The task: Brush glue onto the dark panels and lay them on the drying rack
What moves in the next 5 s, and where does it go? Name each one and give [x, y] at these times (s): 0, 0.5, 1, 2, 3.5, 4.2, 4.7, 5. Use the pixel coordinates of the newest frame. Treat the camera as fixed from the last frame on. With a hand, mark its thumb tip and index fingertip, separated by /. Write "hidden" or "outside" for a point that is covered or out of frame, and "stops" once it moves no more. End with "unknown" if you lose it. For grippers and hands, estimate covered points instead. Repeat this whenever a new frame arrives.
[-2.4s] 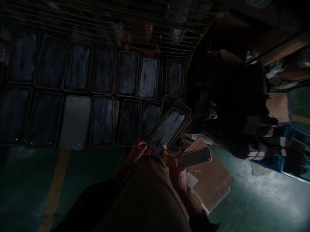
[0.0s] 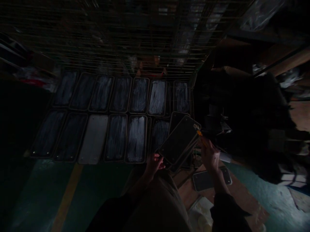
yellow-handled glue brush: [200, 134] [201, 135] [192, 147] [176, 163] [184, 139] [193, 135] [194, 144] [183, 157]
right hand: [202, 143]/[200, 137] [202, 142]/[199, 137] [196, 153]/[191, 148] [175, 165]/[171, 160] [192, 138]/[190, 139] [196, 142]/[194, 138] [198, 153]/[194, 148] [186, 167]/[180, 161]

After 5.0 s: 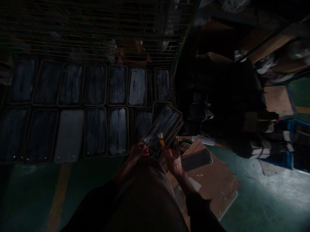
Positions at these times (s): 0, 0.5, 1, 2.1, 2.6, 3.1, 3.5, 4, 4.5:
yellow-handled glue brush: [163, 144] [178, 134] [181, 130] [184, 117] [192, 122] [193, 126] [193, 129] [193, 130] [188, 130]
dark rounded panel: [162, 130] [162, 129] [161, 130] [161, 130] [164, 132] [171, 114] [159, 83] stops
left hand: [147, 144]/[145, 147] [148, 145]/[146, 145] [148, 145]/[146, 145] [149, 143]/[146, 144] [149, 143]/[147, 140] [158, 118]/[161, 113] [155, 96]/[151, 97] [152, 117]/[151, 114] [157, 121]/[154, 116]
right hand: [165, 153]/[160, 148] [181, 140]/[180, 136] [186, 132]/[185, 132] [189, 117]/[188, 118] [199, 124]/[197, 126] unknown

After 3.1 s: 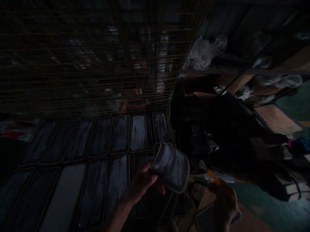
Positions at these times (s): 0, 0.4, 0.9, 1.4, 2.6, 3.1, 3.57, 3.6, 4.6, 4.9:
yellow-handled glue brush: [197, 171] [199, 174] [199, 174] [193, 174] outside outside outside outside outside outside
dark rounded panel: [170, 167] [156, 128] [157, 128] [157, 128] hidden hidden hidden hidden hidden hidden
dark rounded panel: [157, 208] [157, 208] [157, 208] [171, 185] outside outside outside outside outside outside
dark rounded panel: hidden [175, 199] [175, 199] [176, 202] outside outside outside stops
dark rounded panel: [160, 153] [160, 153] [160, 153] [161, 155] [227, 217] [219, 206] stops
left hand: [158, 175]/[161, 166] [154, 142]/[150, 142] [153, 162]/[152, 159] [159, 167]/[155, 161] outside/[215, 212] [204, 221]/[206, 209] outside/[187, 226] outside/[187, 226] outside/[189, 231] outside/[188, 231]

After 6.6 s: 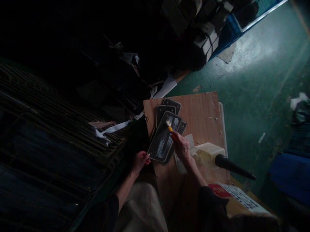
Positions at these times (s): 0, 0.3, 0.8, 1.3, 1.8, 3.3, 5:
yellow-handled glue brush: [171, 130] [171, 129] [159, 149] [175, 135] [168, 151] [177, 125] [178, 164]
dark rounded panel: [164, 137] [164, 137] [164, 137] [164, 135] [164, 136] [164, 139] outside
left hand: [151, 154]/[148, 156] [151, 154]/[148, 156] [150, 154]/[147, 155] [150, 154]/[147, 154] [150, 154]/[148, 155] [153, 155]/[149, 155] outside
right hand: [173, 138]/[170, 135] [175, 139]/[171, 135] [161, 159]/[158, 156] [179, 143]/[176, 139] [171, 161]/[167, 157] [178, 133]/[174, 129] [184, 183]/[184, 167]

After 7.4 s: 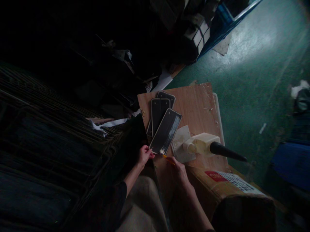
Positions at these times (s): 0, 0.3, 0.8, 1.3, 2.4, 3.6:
yellow-handled glue brush: [166, 156] [176, 130] [170, 136] [164, 146] [171, 122] [168, 131]
right hand: [169, 164]/[166, 160] [181, 135]/[178, 132] [171, 144]/[168, 141] [169, 146]/[166, 146] [172, 129]/[169, 127] [170, 138]/[166, 135]

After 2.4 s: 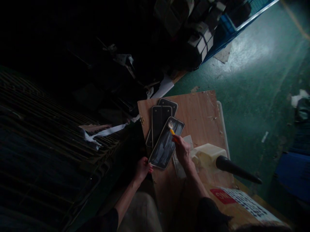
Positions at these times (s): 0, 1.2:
yellow-handled glue brush: [173, 133] [170, 142]
right hand: [174, 140]/[171, 137] [171, 150]/[168, 146]

